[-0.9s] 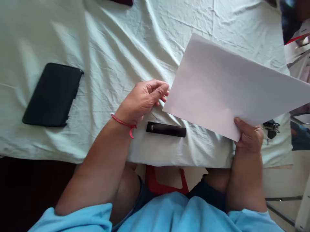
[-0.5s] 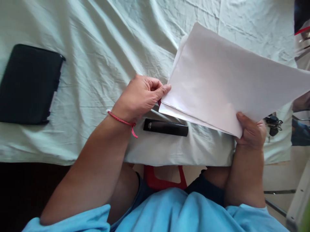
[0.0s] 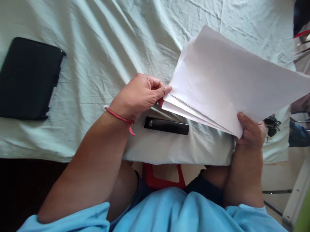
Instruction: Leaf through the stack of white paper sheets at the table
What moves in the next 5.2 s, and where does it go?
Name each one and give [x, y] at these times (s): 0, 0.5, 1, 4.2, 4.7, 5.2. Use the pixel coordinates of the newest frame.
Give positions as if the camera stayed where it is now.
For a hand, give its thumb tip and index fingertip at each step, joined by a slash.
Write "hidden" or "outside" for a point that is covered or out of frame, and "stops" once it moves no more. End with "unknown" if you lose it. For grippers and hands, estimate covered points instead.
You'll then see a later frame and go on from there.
stack of white paper sheets: [228, 84] [227, 82] [230, 77] [215, 98] [215, 92] [233, 74]
left hand: [173, 89]/[162, 101] [171, 86]/[164, 95] [175, 94]/[168, 98] unknown
right hand: [238, 113]/[245, 109] [237, 114]/[245, 110] [238, 114]/[246, 110] [239, 117]/[237, 113] unknown

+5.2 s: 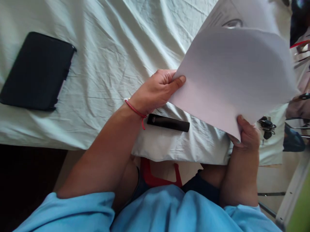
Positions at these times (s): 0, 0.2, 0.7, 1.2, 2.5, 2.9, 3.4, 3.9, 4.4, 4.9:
stack of white paper sheets: [232, 77] [231, 84] [236, 95] [232, 106] [240, 101] [239, 85] [234, 93] [235, 92] [241, 90] [241, 83]
left hand: [187, 77]/[189, 90] [187, 84]/[187, 93] [181, 103]/[178, 100] [179, 108]/[177, 101] [179, 125]/[167, 121] [185, 85]/[177, 86] [183, 95]/[173, 103] [184, 101]/[174, 102] [191, 88]/[179, 94] [187, 91]/[178, 93]
right hand: [237, 116]/[240, 112] [231, 119]/[238, 114] [234, 122]/[243, 120] [233, 128]/[239, 124] [241, 125]/[247, 122] [243, 119]/[249, 114] [242, 116]/[245, 113] [241, 115]/[244, 112] [245, 117]/[248, 115] [245, 116]/[248, 114]

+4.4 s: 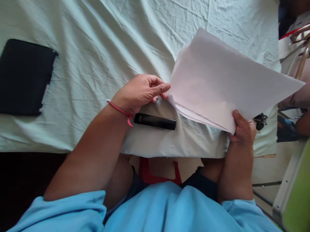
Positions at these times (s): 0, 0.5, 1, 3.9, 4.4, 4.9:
stack of white paper sheets: [227, 82] [225, 75] [228, 72] [205, 124] [200, 86] [221, 78]
left hand: [176, 84]/[166, 91] [172, 88]/[164, 90] [176, 87]/[164, 93] [183, 92]/[177, 89] [177, 79]/[172, 87] [175, 89]/[164, 96]

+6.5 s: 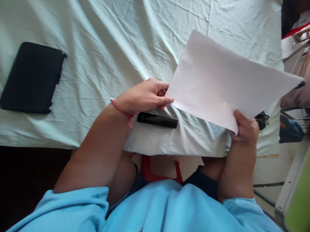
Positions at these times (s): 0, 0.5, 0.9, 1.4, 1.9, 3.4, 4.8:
stack of white paper sheets: [224, 84] [220, 98] [221, 104] [220, 105] [222, 104] [235, 90] [230, 80]
left hand: [175, 101]/[165, 103] [169, 109]/[164, 110] [170, 109]/[163, 109] [171, 122]/[159, 117] [171, 122]/[159, 116] [71, 85]/outside [174, 73]/[167, 83]
right hand: [234, 110]/[239, 108] [231, 115]/[234, 113] [232, 119]/[234, 116] [232, 119]/[234, 117] [233, 118]/[237, 115] [241, 111]/[244, 109] [236, 108]/[240, 106]

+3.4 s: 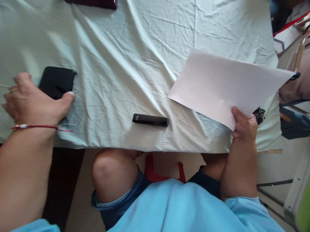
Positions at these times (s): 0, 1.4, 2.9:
stack of white paper sheets: [225, 87] [214, 78] [212, 80]
left hand: [80, 96]/[29, 76] [163, 78]/[158, 87] [165, 93]/[154, 94]
right hand: [232, 106]/[237, 104] [226, 104]/[231, 102] [225, 102]/[229, 101]

